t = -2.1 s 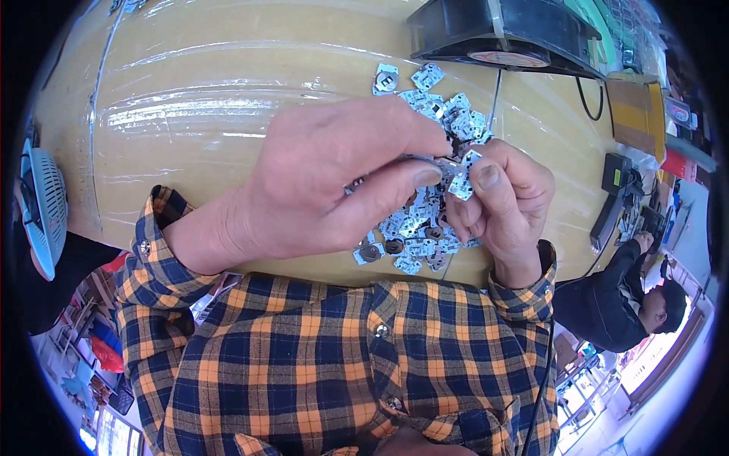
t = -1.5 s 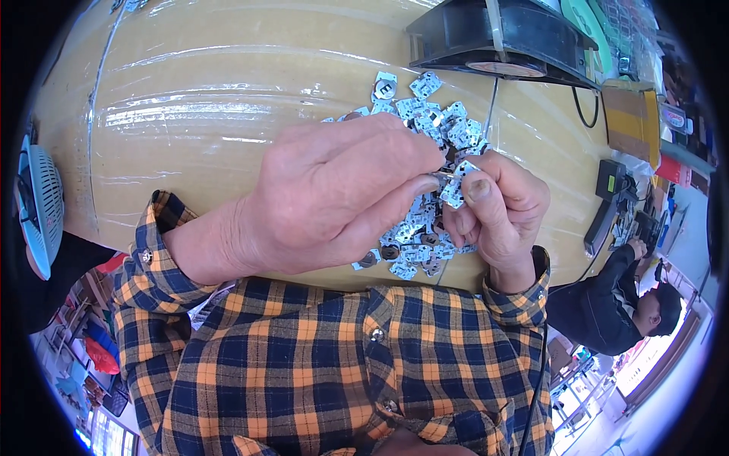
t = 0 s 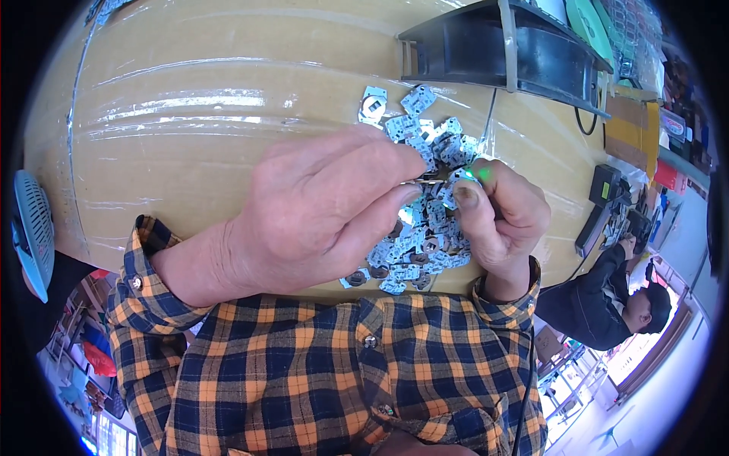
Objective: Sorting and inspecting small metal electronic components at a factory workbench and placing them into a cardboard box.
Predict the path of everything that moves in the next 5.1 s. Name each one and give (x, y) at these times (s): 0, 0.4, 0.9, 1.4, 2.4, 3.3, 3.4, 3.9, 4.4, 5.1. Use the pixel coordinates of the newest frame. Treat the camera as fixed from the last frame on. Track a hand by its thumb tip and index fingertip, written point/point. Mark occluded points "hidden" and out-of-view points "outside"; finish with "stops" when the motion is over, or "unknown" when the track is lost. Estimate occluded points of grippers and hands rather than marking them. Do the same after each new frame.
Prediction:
short white circuit board strip: (447, 185) (446, 196) (426, 192) (431, 190) (445, 172) (449, 188) (448, 188) (434, 184) (436, 181) (435, 187)
left hand: (391, 188)/(417, 165) (392, 198)/(430, 189) (410, 196)/(425, 181) (412, 199)/(431, 191) (416, 184)/(438, 158) (410, 183)/(439, 172) (412, 191)/(439, 182) (406, 174)/(436, 152) (416, 185)/(435, 161) (414, 183)/(435, 167)
right hand: (454, 188)/(465, 200) (464, 181)/(455, 204) (471, 192)/(457, 207) (472, 207)/(454, 206) (478, 159)/(462, 196) (473, 169)/(463, 208) (472, 168)/(462, 206) (465, 181)/(450, 212) (466, 193)/(454, 197) (446, 191)/(446, 204)

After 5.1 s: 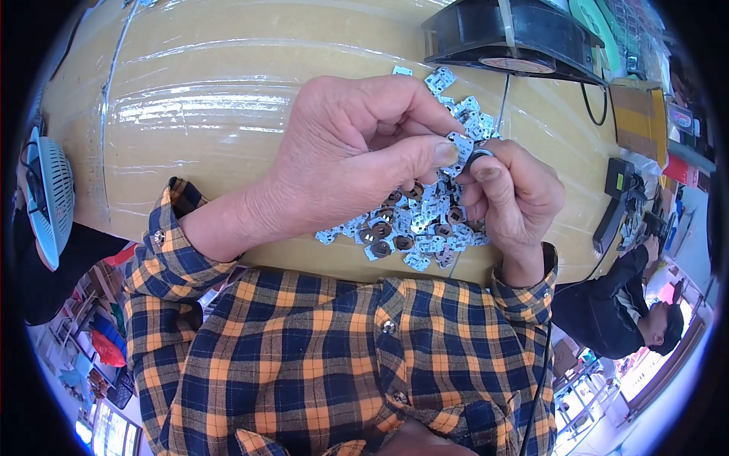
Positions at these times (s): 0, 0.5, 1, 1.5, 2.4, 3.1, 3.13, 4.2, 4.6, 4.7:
short white circuit board strip: (457, 154) (468, 180) (467, 154) hidden hidden hidden hidden hidden hidden hidden
long white circuit board strip: hidden hidden hidden hidden hidden hidden hidden (128, 5) (112, 142) (189, 215)
bunch of circuit board strips: hidden hidden hidden outside outside outside outside (153, 46) stops
left hand: (437, 150)/(456, 136) (448, 168)/(465, 159) (446, 175)/(452, 153) (401, 11)/outside (212, 57)/(213, 20) outside outside (124, 0)/(119, 13) (98, 117)/(107, 125) (170, 187)/(169, 188)
right hand: (467, 161)/(468, 177) (490, 163)/(467, 199) (492, 140)/(475, 180) (519, 137)/(508, 171) unknown

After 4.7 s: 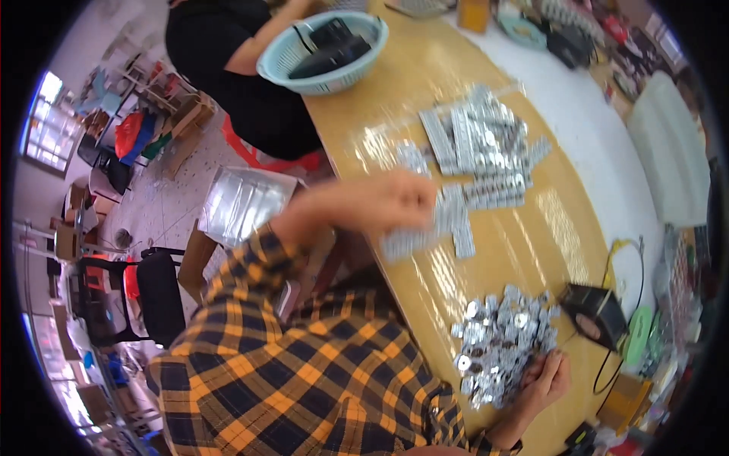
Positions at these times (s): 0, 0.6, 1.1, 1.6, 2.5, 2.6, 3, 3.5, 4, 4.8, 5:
long white circuit board strip: (412, 238) (468, 234) (461, 294) (356, 229) (326, 218) (328, 218) (306, 207) (281, 194) (249, 178) hidden hidden
foil-lined cardboard box: (248, 209) (248, 209) (248, 209) (248, 209) (254, 219) (255, 220) (259, 218) (243, 210) (253, 189) (266, 217) (260, 217)
left hand: (432, 218)/(420, 213) (479, 225)/(470, 219) (461, 286)/(464, 271) (341, 238)/(355, 227) (323, 232)/(312, 221) (325, 231)/(314, 220) (330, 217)/(311, 196) (284, 205)/(278, 202) (248, 189)/(245, 182) (318, 250)/(317, 245) (309, 244)/(305, 239)
right hand: (561, 348)/(542, 362) (562, 343)/(546, 357) (585, 333)/(568, 351) (592, 335)/(575, 360) (605, 286)/(597, 307) (604, 284)/(597, 306) (611, 299)/(602, 320) (612, 323)/(599, 337) (604, 332)/(590, 345) (599, 324)/(584, 342) (592, 336)/(574, 355)

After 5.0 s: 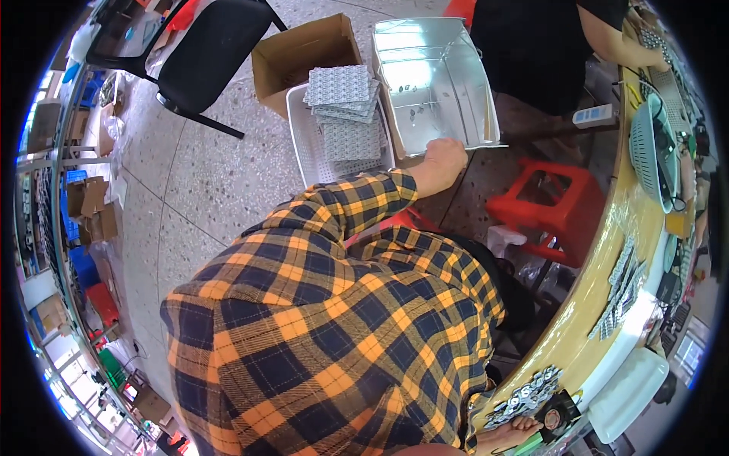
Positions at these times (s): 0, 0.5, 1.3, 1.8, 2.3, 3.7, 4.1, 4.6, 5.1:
long white circuit board strip: hidden hidden (481, 191) (484, 225) (485, 261) (533, 416) (567, 393) (549, 403) (526, 419)
left hand: (451, 162)/(452, 154) (452, 157)/(451, 153) (470, 183)/(487, 159) (483, 235)/(470, 231) (483, 257)/(481, 251) (535, 416)/(532, 413) (580, 387)/(576, 390) (555, 398)/(558, 392) (531, 416)/(531, 410)

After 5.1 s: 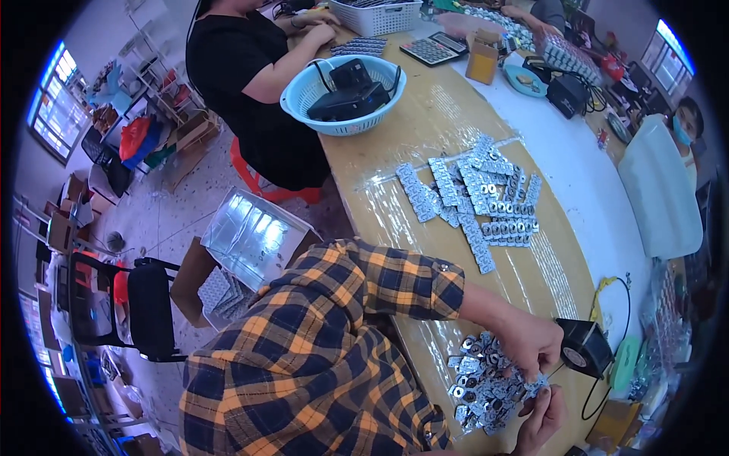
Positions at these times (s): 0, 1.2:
long white circuit board strip: (538, 383) (539, 365)
left hand: (528, 381)/(526, 374) (524, 347)/(546, 349)
right hand: (545, 389)/(534, 394) (547, 367)/(530, 381)

